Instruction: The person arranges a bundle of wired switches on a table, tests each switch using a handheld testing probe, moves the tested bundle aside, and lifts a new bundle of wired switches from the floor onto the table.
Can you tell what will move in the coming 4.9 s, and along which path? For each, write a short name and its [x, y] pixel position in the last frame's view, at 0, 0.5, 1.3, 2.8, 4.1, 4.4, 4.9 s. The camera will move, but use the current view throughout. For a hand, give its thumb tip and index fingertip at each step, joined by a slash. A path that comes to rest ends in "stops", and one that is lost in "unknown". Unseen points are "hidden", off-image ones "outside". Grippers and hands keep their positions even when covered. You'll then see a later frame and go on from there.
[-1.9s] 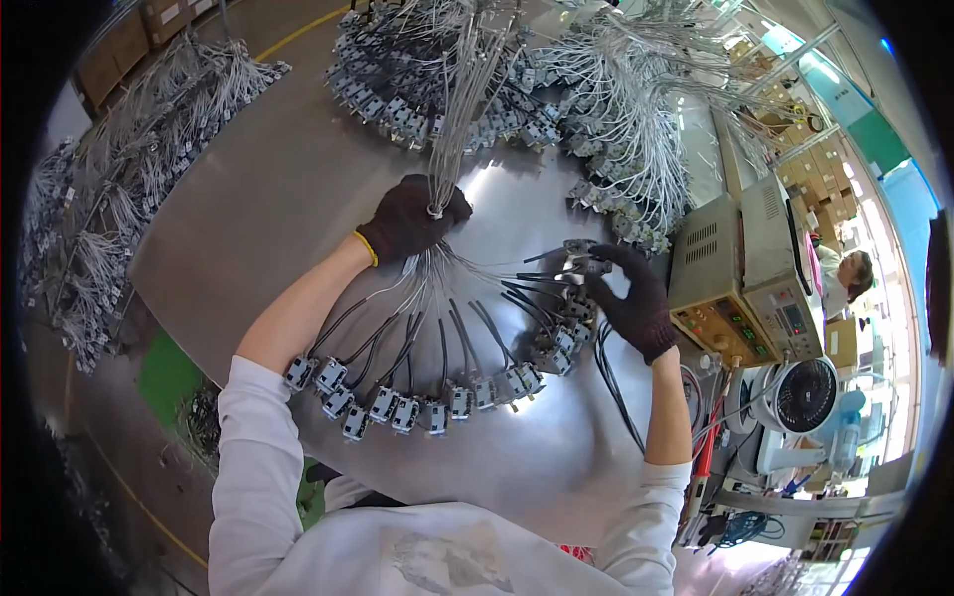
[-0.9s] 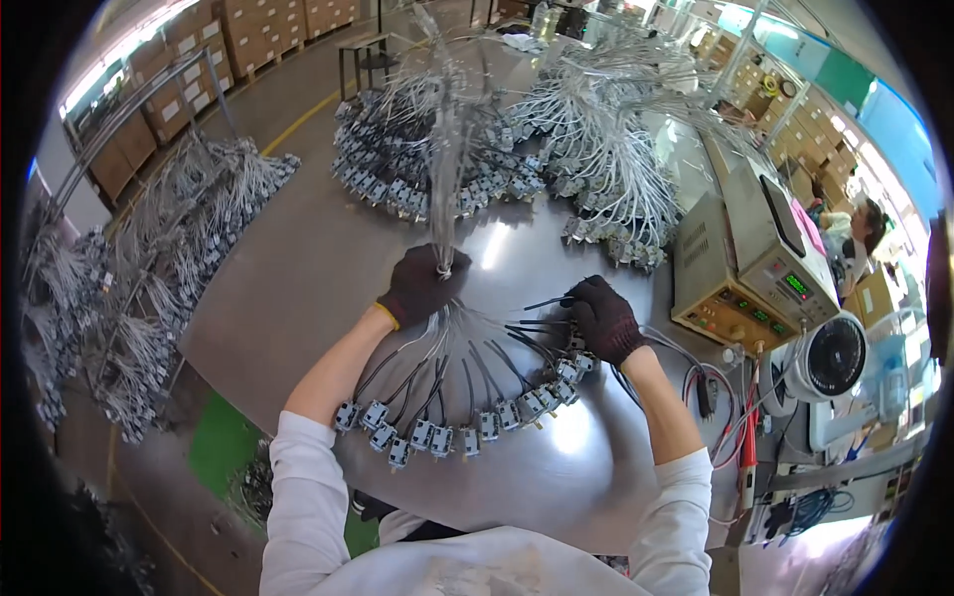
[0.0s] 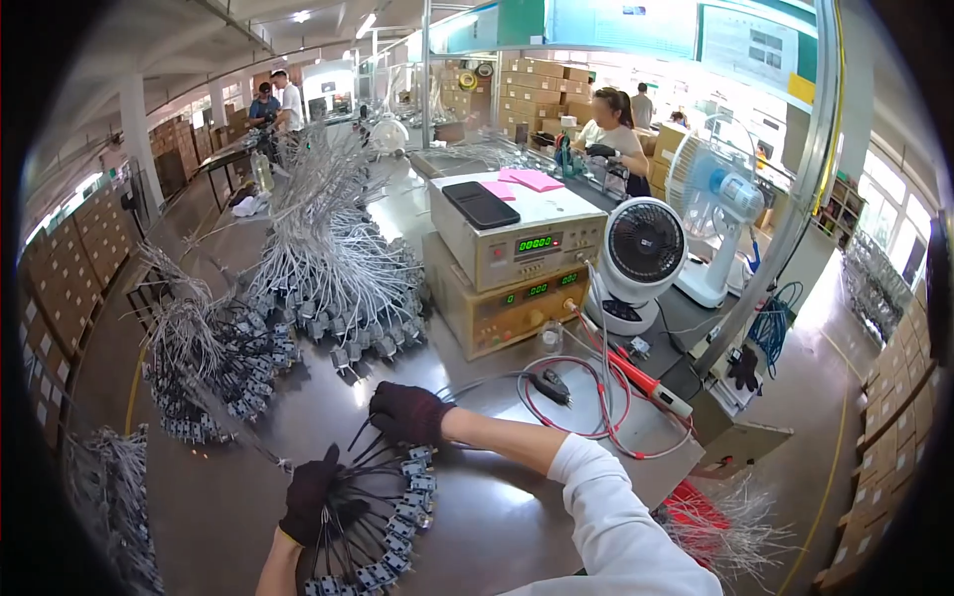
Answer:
tied bundle of wired switches: [365, 499] [329, 524] [340, 533] [343, 530] [330, 523] [331, 533] [340, 532]
handheld test probe with gray leads: [550, 387] [550, 387] [550, 387] [546, 388] [462, 384] [424, 419] [433, 423]
left hand: [342, 488]/[337, 450] [308, 491]/[329, 468] [313, 494]/[335, 476] [316, 496]/[338, 474] [319, 503]/[331, 480] [327, 523]/[332, 485] [324, 504]/[341, 483]
right hand: [376, 421]/[376, 414] [366, 457]/[370, 444] [394, 442]/[381, 418] [522, 393]/[544, 388] [389, 423]/[388, 409] [367, 443]/[370, 430] [377, 459]/[372, 442]

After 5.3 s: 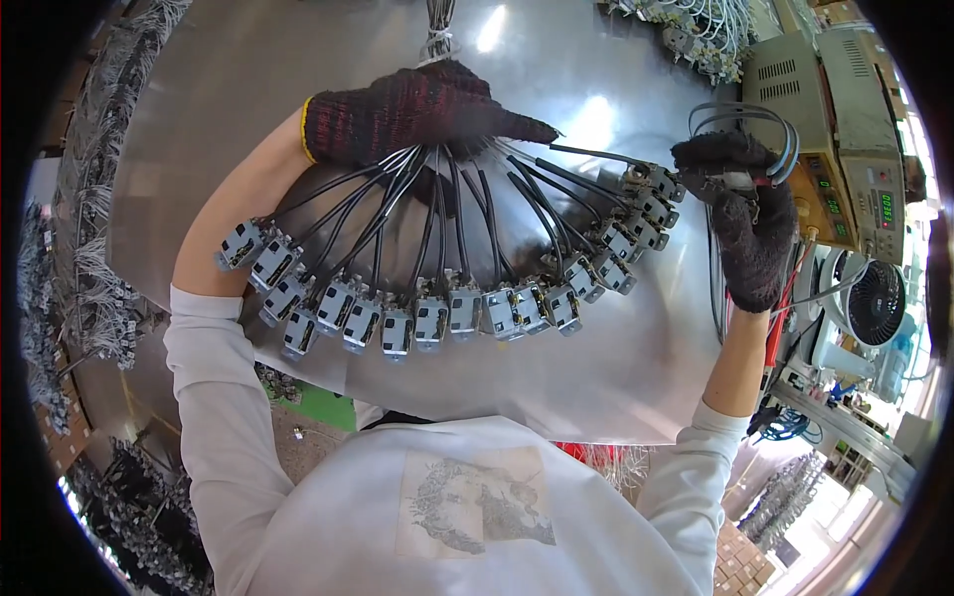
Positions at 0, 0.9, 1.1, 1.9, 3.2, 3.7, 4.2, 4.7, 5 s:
tied bundle of wired switches: [447, 216] [432, 222] [436, 222] [434, 226] [440, 223] [434, 222] [431, 221] [430, 225] [426, 232]
handheld test probe with gray leads: [723, 182] [714, 222] [699, 210] [696, 236] [711, 254] [701, 247] [698, 303] [680, 331] [645, 327]
left hand: [461, 135]/[545, 133] [446, 159]/[527, 134] [441, 155]/[524, 142] [448, 165]/[539, 136] [441, 187]/[525, 124] [450, 196]/[537, 126] [458, 145]/[537, 132] [454, 139]/[532, 130] [453, 148]/[538, 135]
right hand: [711, 188]/[720, 144] [725, 225]/[723, 178] [691, 216]/[697, 174] [694, 249]/[693, 200] [699, 254]/[701, 208] [678, 251]/[682, 200] [704, 312]/[697, 258] [676, 340]/[666, 273] [622, 334]/[635, 261]

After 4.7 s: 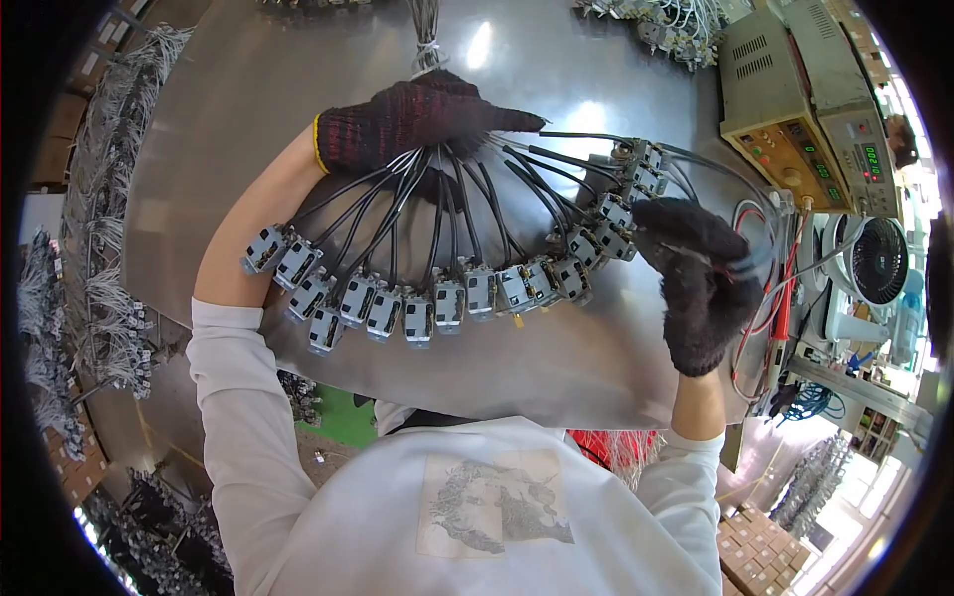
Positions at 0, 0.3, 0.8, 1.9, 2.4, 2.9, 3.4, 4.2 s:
tied bundle of wired switches: [455, 209] [452, 213] [503, 178] [534, 170] [527, 175] [537, 172] [517, 198] [469, 191]
handheld test probe with gray leads: [686, 253] [653, 248] [740, 197] [812, 210] [812, 216] [815, 216] [815, 242] [729, 171]
left hand: [469, 132]/[535, 116] [468, 139]/[541, 118] [509, 147]/[567, 79] [528, 86]/[596, 60] [530, 84]/[606, 58] [530, 83]/[612, 54] [530, 105]/[609, 69] [452, 89]/[547, 53]
right hand: [682, 257]/[666, 210] [634, 256]/[636, 201] [706, 203]/[710, 158] [787, 241]/[796, 141] [787, 229]/[798, 130] [793, 227]/[798, 128] [799, 259]/[791, 175] [702, 189]/[703, 131]

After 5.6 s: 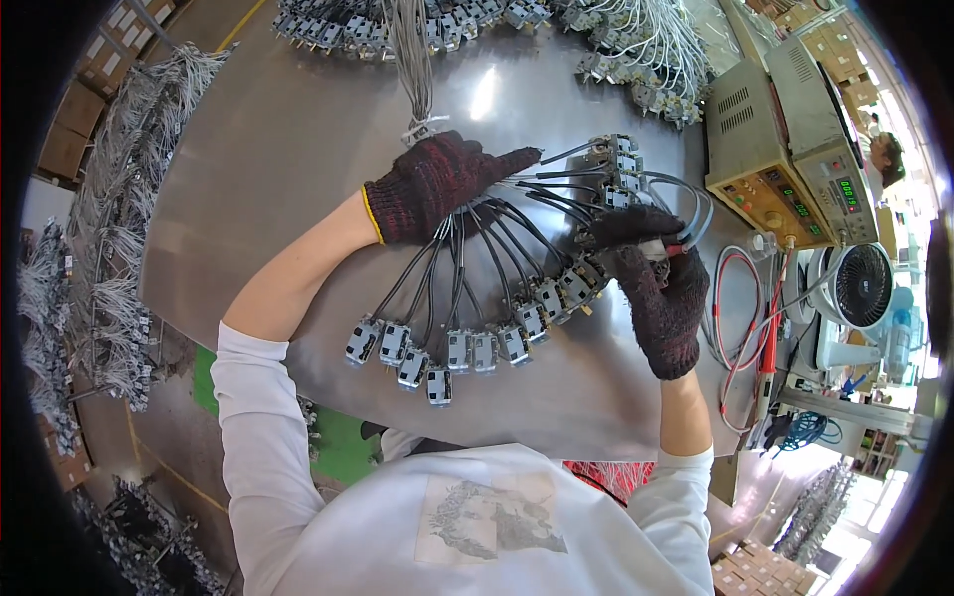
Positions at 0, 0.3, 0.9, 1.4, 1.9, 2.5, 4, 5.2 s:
tied bundle of wired switches: [489, 246] [496, 243] [498, 233] [513, 222] [501, 217] [506, 216] [509, 211] [529, 207]
handheld test probe with gray leads: [644, 252] [668, 283] [649, 291] [657, 266] [642, 268] [638, 274] [623, 277] [644, 280]
left hand: [480, 205]/[530, 148] [481, 194]/[533, 146] [485, 204]/[520, 137] [488, 199]/[515, 129] [478, 195]/[499, 123] [485, 196]/[501, 122] [481, 194]/[499, 119] [482, 198]/[486, 125]
right hand: [621, 251]/[623, 224] [643, 271]/[638, 241] [634, 277]/[618, 253] [637, 252]/[632, 225] [620, 257]/[620, 222] [631, 262]/[619, 231] [618, 278]/[623, 240] [640, 272]/[635, 244]

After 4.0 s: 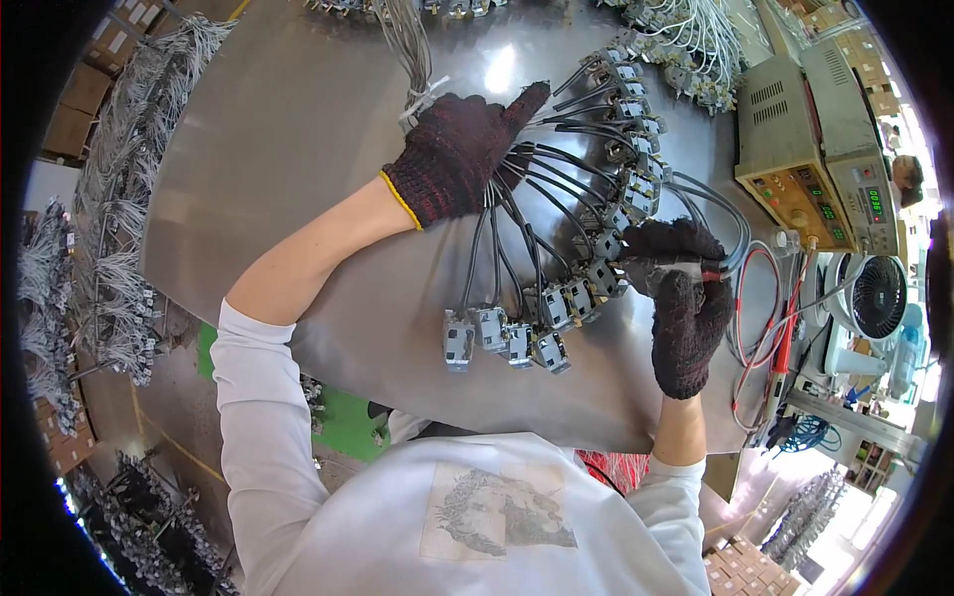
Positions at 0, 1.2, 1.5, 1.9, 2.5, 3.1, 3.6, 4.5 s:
tied bundle of wired switches: [544, 186] [566, 183] [568, 183] [568, 184] [565, 183] stops
handheld test probe with gray leads: [674, 271] [694, 276] [691, 268] [697, 274] [692, 264] [679, 283] [686, 345] [676, 327]
left hand: [513, 166]/[539, 84] [514, 170]/[523, 91] stops
right hand: [670, 272]/[675, 229] [693, 268]/[685, 235] [684, 261]/[681, 228] [698, 263]/[693, 230] [691, 258]/[685, 222] [672, 282]/[669, 246] [693, 344]/[682, 307] [664, 343]/[671, 292]

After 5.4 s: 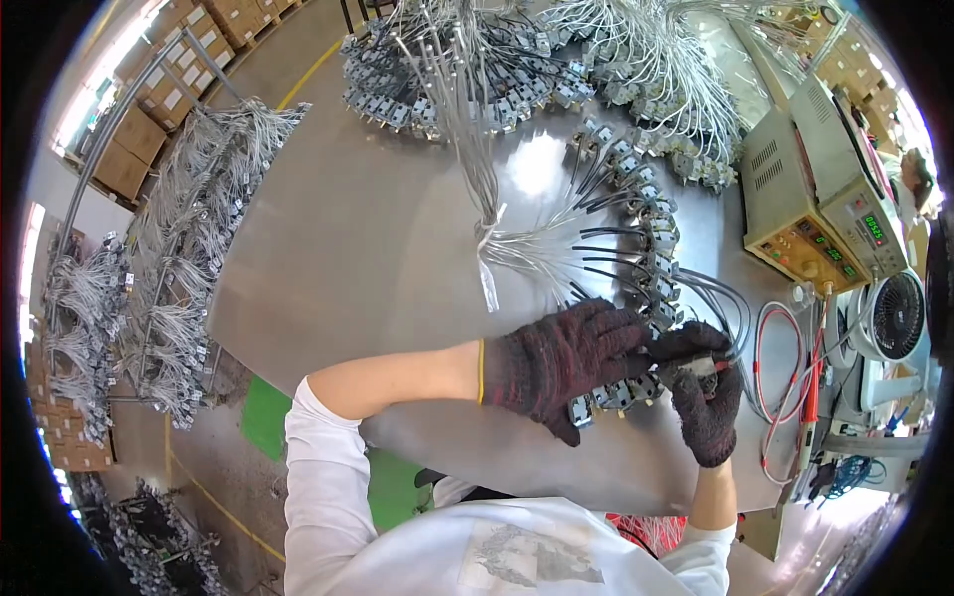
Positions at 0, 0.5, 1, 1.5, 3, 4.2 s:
tied bundle of wired switches: [581, 261] [589, 257] [602, 252] [573, 267] [570, 273] [544, 288]
handheld test probe with gray leads: [693, 368] [704, 365] [692, 344] [690, 361] [653, 399] [736, 371]
left hand: [562, 438]/[656, 361] [574, 428]/[641, 356] [592, 398]/[633, 329] [598, 401]/[623, 318] [600, 396]/[616, 329] [531, 310]/[507, 225]
right hand: [676, 377]/[685, 334] [685, 370]/[686, 335] [678, 354]/[678, 323] [678, 355]/[675, 336] [639, 404]/[649, 365] [720, 361]/[753, 338]

